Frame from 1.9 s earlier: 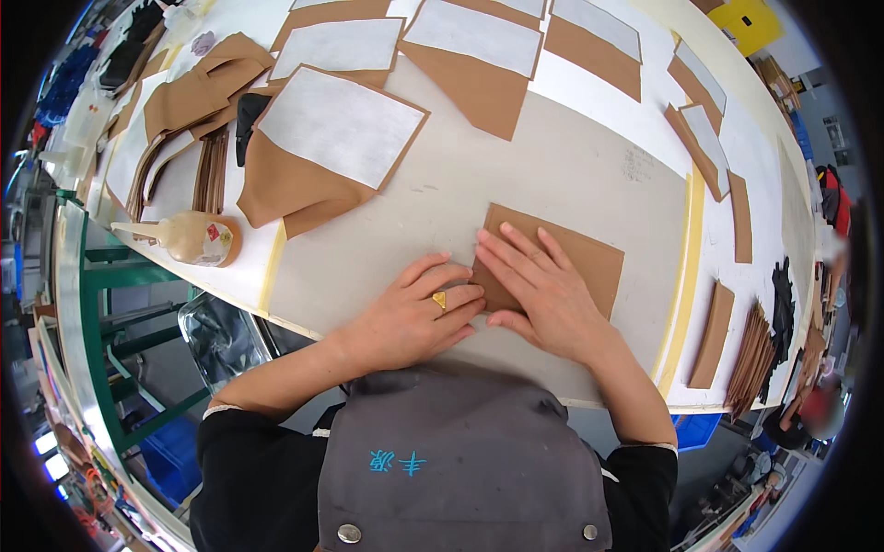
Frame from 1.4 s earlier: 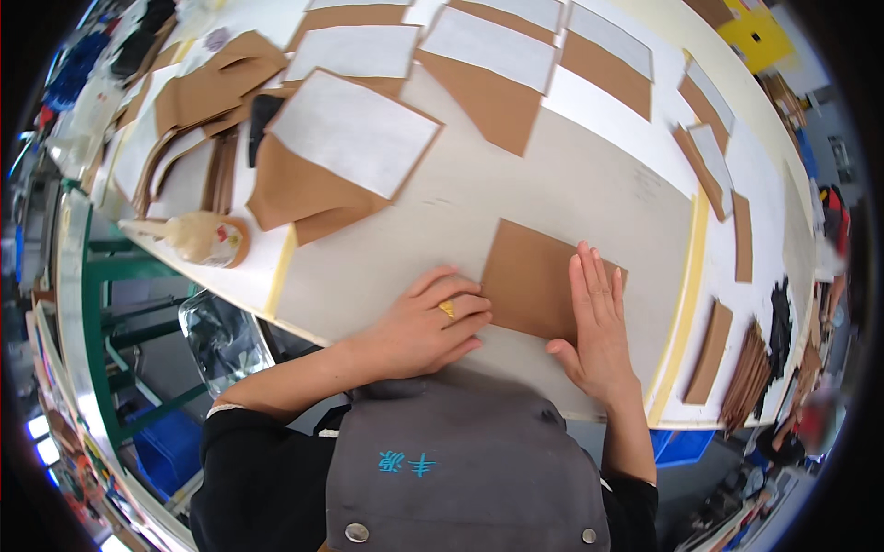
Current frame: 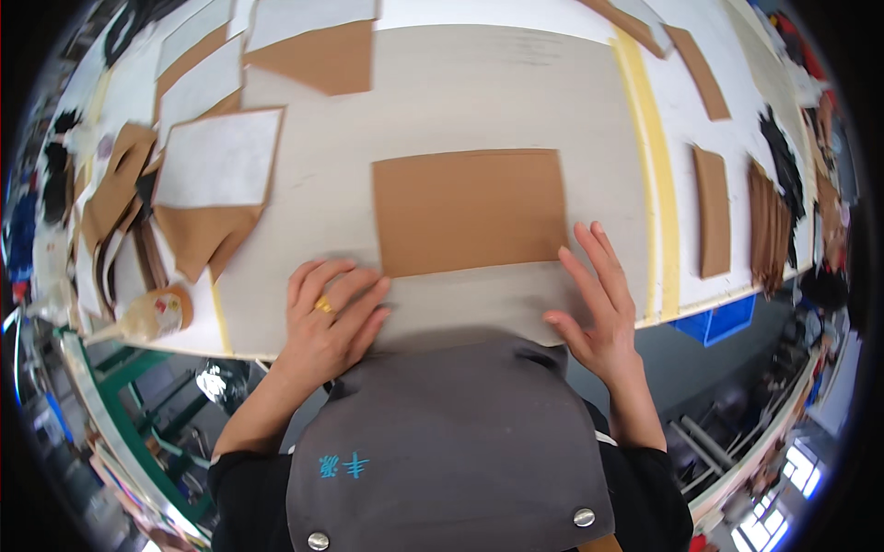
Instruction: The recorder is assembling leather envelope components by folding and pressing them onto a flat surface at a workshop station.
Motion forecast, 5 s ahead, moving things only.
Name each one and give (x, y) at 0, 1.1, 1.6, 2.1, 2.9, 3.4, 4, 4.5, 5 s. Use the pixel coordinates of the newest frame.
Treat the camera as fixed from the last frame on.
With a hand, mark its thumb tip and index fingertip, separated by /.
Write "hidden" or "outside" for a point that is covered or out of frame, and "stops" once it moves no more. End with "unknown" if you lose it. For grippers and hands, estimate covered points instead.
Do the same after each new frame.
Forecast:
brown leather envelope piece: (470, 211) (710, 200) (717, 215) stops
brown leather envelope piece with white lining: (215, 186) (212, 186) (412, 209) (472, 218) (485, 215) (480, 212) stops
left hand: (369, 310)/(379, 280) (247, 236)/(241, 229) (431, 307)/(432, 267) (415, 318)/(427, 282) (406, 217)/(396, 159) (406, 219)/(415, 195) (395, 221)/(405, 197) (413, 217)/(417, 194) (416, 233)/(416, 183)
right hand: (538, 319)/(565, 244) (692, 221)/(697, 208) (443, 294)/(419, 243) (524, 307)/(527, 244) (568, 221)/(585, 181) (574, 218)/(570, 204) (562, 217)/(559, 198) (574, 215)/(569, 195) (571, 222)/(558, 184)

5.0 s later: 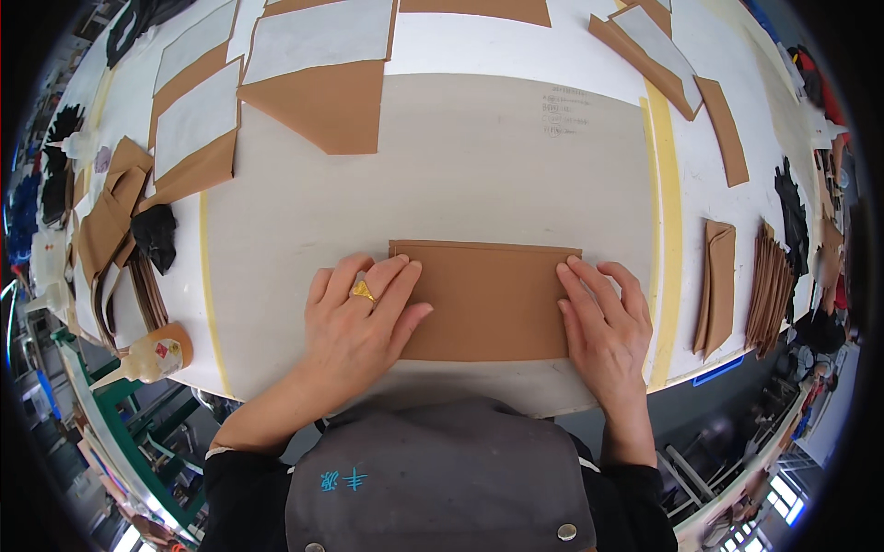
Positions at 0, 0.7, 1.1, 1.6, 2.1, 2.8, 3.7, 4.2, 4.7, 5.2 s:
brown leather envelope piece with white lining: (485, 301) (484, 286) (494, 282) (504, 266) (504, 270) (478, 270) (454, 263) (477, 247) (712, 277) (711, 295)
left hand: (418, 308)/(421, 261) (420, 324)/(435, 253) (388, 344)/(422, 264) (379, 325)/(383, 277) (417, 362)/(425, 332) (462, 311)/(489, 246) (536, 304)/(571, 249) (492, 229)/(512, 175) (402, 223)/(412, 177) (387, 224)/(397, 184)
right hand: (574, 302)/(567, 267) (558, 325)/(563, 259) (584, 348)/(570, 263) (563, 303)/(574, 242) (438, 275)/(422, 232) (464, 323)/(499, 242) (512, 380)/(548, 309) (524, 314)/(532, 297) (721, 307)/(725, 301) (718, 147)/(722, 151)

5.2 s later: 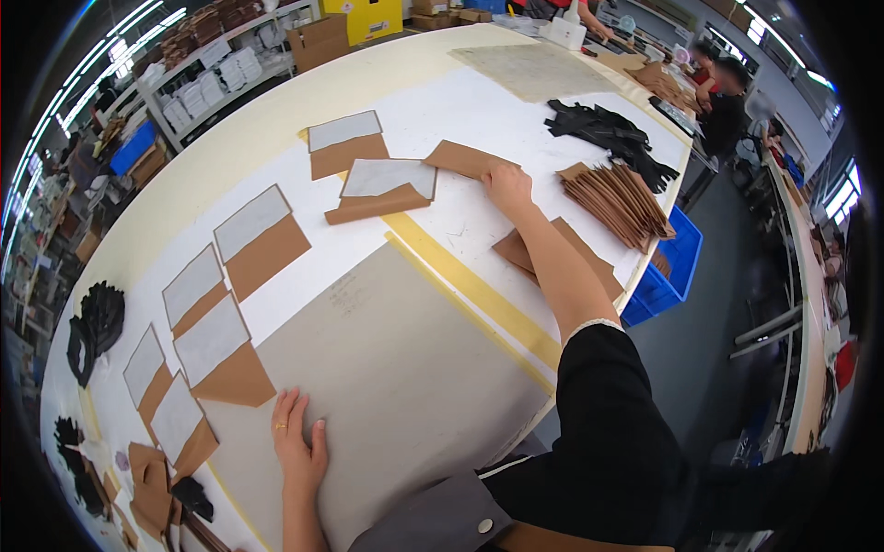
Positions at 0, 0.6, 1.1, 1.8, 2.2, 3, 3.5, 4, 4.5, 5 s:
folded brown leather envelope piece: (470, 161) (560, 257) (568, 257) stops
brown leather envelope piece with white lining: (383, 189) (383, 189) (382, 220) (381, 421) (386, 455) (374, 434) stops
left hand: (315, 425)/(303, 400) (321, 424)/(305, 399) (328, 424)/(297, 393) (417, 492)/(406, 465) (399, 512)/(388, 501) (353, 455)/(349, 443) (356, 454)/(351, 443) (350, 462)/(343, 449) (348, 462)/(343, 449) (358, 457)/(350, 444)
right hand: (486, 176)/(492, 173) (495, 231)/(501, 221) (367, 248)/(367, 244) (468, 458)/(441, 441) (475, 452)/(475, 442) (442, 383)/(433, 378) (451, 378)/(441, 375) (445, 388)/(433, 382) stops

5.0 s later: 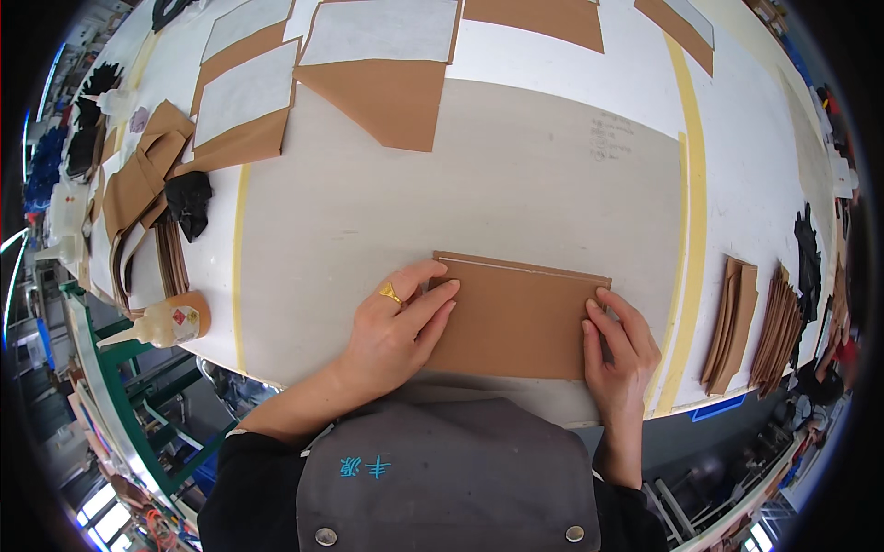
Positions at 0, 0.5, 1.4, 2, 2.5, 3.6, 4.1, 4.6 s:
brown leather envelope piece with white lining: (514, 316) (515, 312) (515, 302) (521, 301) (520, 292) (497, 295) (492, 290) (490, 279)
left hand: (442, 301)/(454, 284) (437, 315)/(450, 280) (449, 337)/(479, 261) (419, 347)/(469, 271) (429, 321)/(445, 276) (498, 356)/(528, 310) (530, 303)/(555, 226) (559, 317)/(596, 267)
right hand: (590, 320)/(593, 304) (589, 324)/(592, 302) (581, 359)/(594, 285) (593, 378)/(597, 286) (552, 361)/(576, 286) (520, 392)/(578, 318) (524, 392)/(577, 331) (523, 397)/(564, 348)

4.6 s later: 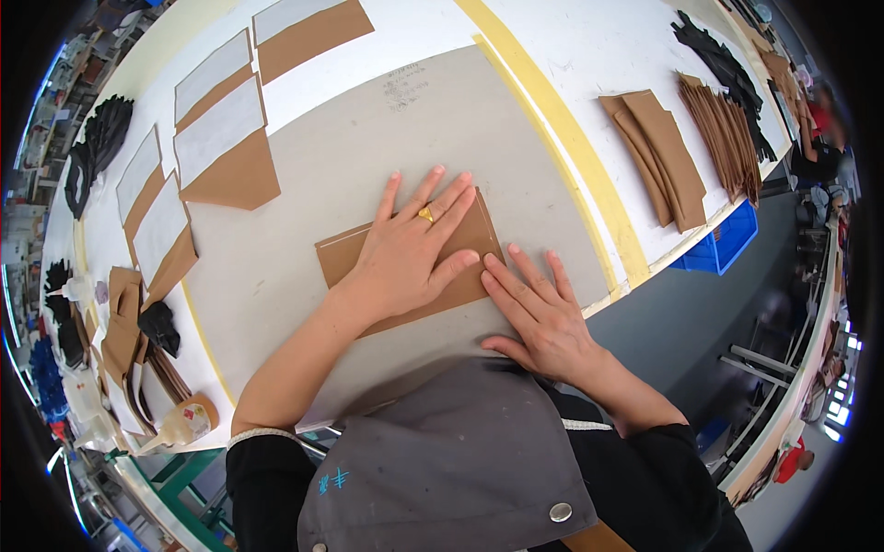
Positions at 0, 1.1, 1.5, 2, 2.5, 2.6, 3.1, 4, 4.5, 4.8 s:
brown leather envelope piece with white lining: (409, 262) (670, 154) stops
brown leather envelope piece with white lining: (226, 145) (226, 145) (195, 167) (351, 257) (403, 313) (394, 313) (394, 296) (407, 293) (392, 302) (392, 301)
left hand: (465, 255)/(470, 194) (335, 239)/(329, 229) (204, 187)/(202, 184) (413, 354)/(410, 335) (373, 388)/(382, 371) (364, 379)/(370, 364) (338, 324)/(313, 294) (350, 321)/(342, 308) (337, 324)/(332, 312) (338, 325)/(332, 311)
right hand: (486, 343)/(489, 277) (535, 220)/(542, 174) (445, 264)/(430, 231) (445, 322)/(410, 313) (507, 337)/(499, 324) (499, 344)/(493, 320) (476, 265)/(465, 217) (493, 259)/(469, 248) (479, 261)/(458, 246) (478, 263)/(459, 249)

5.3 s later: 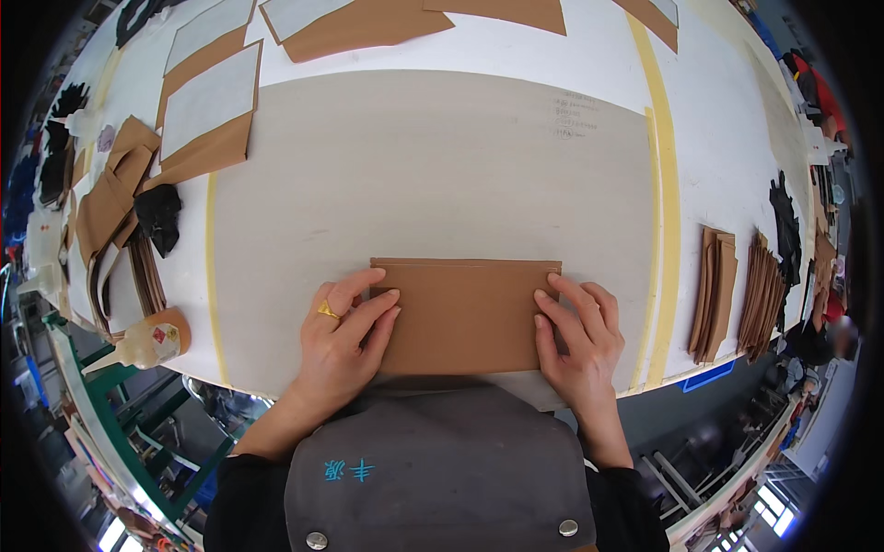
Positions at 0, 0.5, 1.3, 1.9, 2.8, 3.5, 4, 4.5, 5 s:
left hand: (385, 308)/(393, 292) (423, 329)/(436, 267) (377, 347)/(402, 276) (364, 357)/(393, 288) (358, 381)/(376, 367) (358, 381)/(366, 359) (362, 376)/(370, 362) (378, 378)/(383, 361) (388, 383)/(391, 365)
right hand: (547, 316)/(544, 295) (537, 317)/(524, 272) (539, 344)/(536, 272) (560, 351)/(545, 269) (545, 384)/(545, 364) (599, 364)/(609, 330) (523, 378)/(544, 307) (427, 401)/(396, 330) (476, 292)/(475, 240)

